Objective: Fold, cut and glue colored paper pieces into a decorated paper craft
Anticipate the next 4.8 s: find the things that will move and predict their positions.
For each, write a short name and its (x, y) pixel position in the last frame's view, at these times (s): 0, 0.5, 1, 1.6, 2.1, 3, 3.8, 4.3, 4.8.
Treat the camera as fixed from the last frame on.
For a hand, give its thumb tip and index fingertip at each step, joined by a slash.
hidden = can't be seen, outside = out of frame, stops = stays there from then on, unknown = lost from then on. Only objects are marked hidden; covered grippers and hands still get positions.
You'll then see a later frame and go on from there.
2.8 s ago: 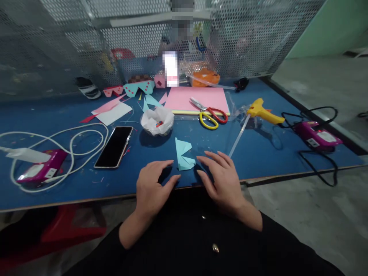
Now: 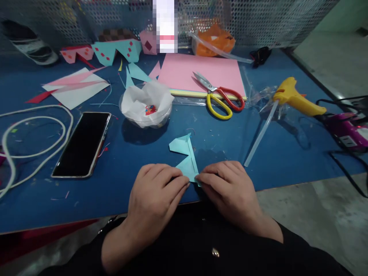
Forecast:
light blue folded paper glasses: (188, 157) (188, 156) (188, 156) (188, 155) (189, 156) (188, 157) (181, 147) (170, 145) (181, 149)
left hand: (185, 183)/(190, 183) (187, 178)/(189, 180) (188, 175)/(188, 181) (187, 175)/(188, 177) (192, 193)/(197, 176) (182, 197)/(191, 185) (187, 170)/(190, 174) (130, 130)/(139, 138) (141, 138)/(140, 127)
right hand: (202, 177)/(197, 180) (198, 172)/(199, 177) (197, 172)/(200, 176) (200, 170)/(200, 166) (206, 185)/(198, 174) (208, 196)/(199, 179) (203, 164)/(194, 156) (209, 141)/(206, 129) (203, 143)/(199, 143)

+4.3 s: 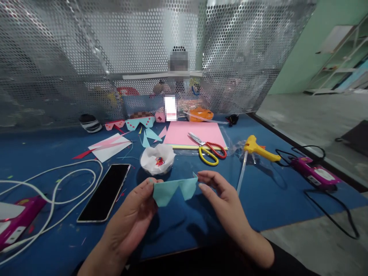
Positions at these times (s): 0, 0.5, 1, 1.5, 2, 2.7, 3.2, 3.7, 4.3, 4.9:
light blue folded paper glasses: (175, 188) (183, 191) (182, 191) (174, 185) (180, 171) (187, 177) (183, 177) (176, 174) stops
yellow hot glue gun: (258, 150) (258, 150) (258, 150) (252, 145) (265, 136) (208, 148) (210, 148) (214, 161) (209, 175) (209, 175)
left hand: (154, 179)/(158, 184) (158, 184)/(158, 176) (184, 186)/(180, 197) (177, 179)/(175, 185) (182, 163)/(180, 175) (190, 171)/(189, 181) (186, 166)/(185, 174) (178, 163)/(177, 168) stops
right hand: (200, 185)/(198, 176) (197, 186)/(195, 186) (231, 167)/(228, 158) (259, 154)/(255, 152) (246, 138)/(244, 142) (195, 161)/(197, 158) (196, 158)/(198, 151) (215, 175)/(201, 168) (199, 185)/(207, 185) (197, 182)/(207, 186)

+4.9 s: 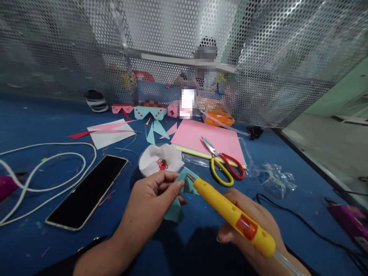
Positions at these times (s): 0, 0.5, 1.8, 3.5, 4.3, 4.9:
light blue folded paper glasses: (180, 193) (180, 194) (180, 194) (173, 198) (115, 175) (117, 176)
yellow hot glue gun: (232, 214) (232, 216) hidden (279, 163) (282, 173) (282, 173)
left hand: (188, 180)/(185, 182) (188, 182)/(186, 184) (188, 181)/(186, 183) (183, 185)/(175, 182) (121, 168)/(117, 166) (124, 165)/(115, 166)

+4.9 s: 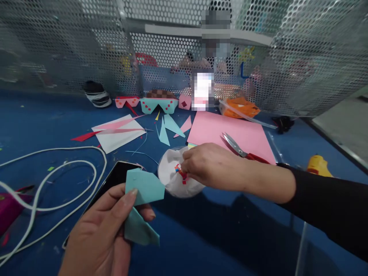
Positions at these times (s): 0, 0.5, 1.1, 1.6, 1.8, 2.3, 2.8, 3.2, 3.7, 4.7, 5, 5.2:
light blue folded paper glasses: (140, 202) (140, 204) (141, 205) (160, 212) (178, 223) (236, 227) (242, 227) (235, 227) (234, 228) (237, 228) (235, 229) (237, 232)
small red decorative square: hidden hidden (179, 168) (199, 166) (225, 197) (263, 224) (255, 214) (247, 223) (246, 221) (253, 216) (251, 216) (246, 213)
left hand: (148, 189)/(134, 185) (149, 191)/(136, 185) (150, 191)/(137, 189) (164, 200)/(162, 193) (186, 211)/(181, 200) (242, 210)/(224, 205) (250, 227)/(248, 223) (247, 226)/(246, 226) (245, 222)/(243, 227) (247, 220)/(229, 210) (244, 215)/(235, 209) (246, 217)/(236, 214)
right hand: (191, 170)/(193, 178) (185, 176)/(187, 177) (185, 168)/(184, 171) (202, 169)/(200, 171) (227, 197)/(226, 200) (267, 224)/(265, 227) (259, 213)/(256, 217) (256, 221)/(251, 227) (257, 219)/(253, 225) (255, 209)/(261, 222) (254, 212)/(261, 225) (252, 211)/(259, 224)

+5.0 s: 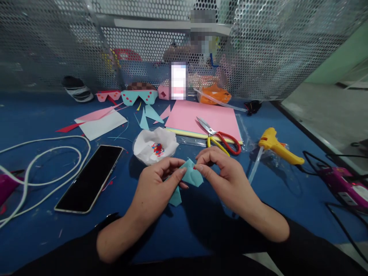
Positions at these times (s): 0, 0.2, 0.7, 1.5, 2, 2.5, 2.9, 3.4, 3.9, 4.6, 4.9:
light blue folded paper glasses: (185, 179) (184, 179) (183, 182) (183, 183) (184, 183) (177, 181) (180, 183) (180, 187) (185, 175) (178, 171) (176, 172)
yellow hot glue gun: (278, 146) (278, 146) (278, 146) (278, 146) (278, 146) (278, 146) (278, 146) (278, 146) (278, 146) (269, 141) (278, 139)
small red decorative square: (194, 167) (192, 166) hidden hidden (189, 169) (185, 167) (187, 166) (189, 165) (192, 164) (183, 155) (181, 156)
left hand: (191, 168)/(188, 167) (191, 168)/(187, 170) (191, 170)/(191, 169) (192, 174)/(191, 171) (192, 170)/(190, 171) (183, 160)/(185, 169) (188, 168)/(184, 178) (189, 168)/(186, 177) (196, 176)/(190, 181) (188, 167)/(185, 180) (186, 167)/(184, 179)
right hand: (198, 164)/(200, 171) (197, 165)/(199, 171) (194, 166)/(197, 172) (193, 168)/(197, 173) (194, 166)/(196, 169) (195, 168)/(195, 162) (193, 172)/(193, 166) (194, 173)/(193, 166) (200, 165)/(200, 159) (276, 154)/(274, 150) (277, 146)/(279, 144)

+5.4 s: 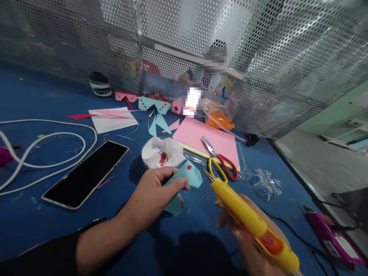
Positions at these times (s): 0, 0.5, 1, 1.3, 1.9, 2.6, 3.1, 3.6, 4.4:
yellow hot glue gun: (252, 224) (234, 220) (234, 220) (233, 220) (233, 219) (231, 218) stops
right hand: (226, 222)/(218, 208) (215, 222)/(221, 227) (213, 218)/(219, 223) (212, 218)/(218, 224) stops

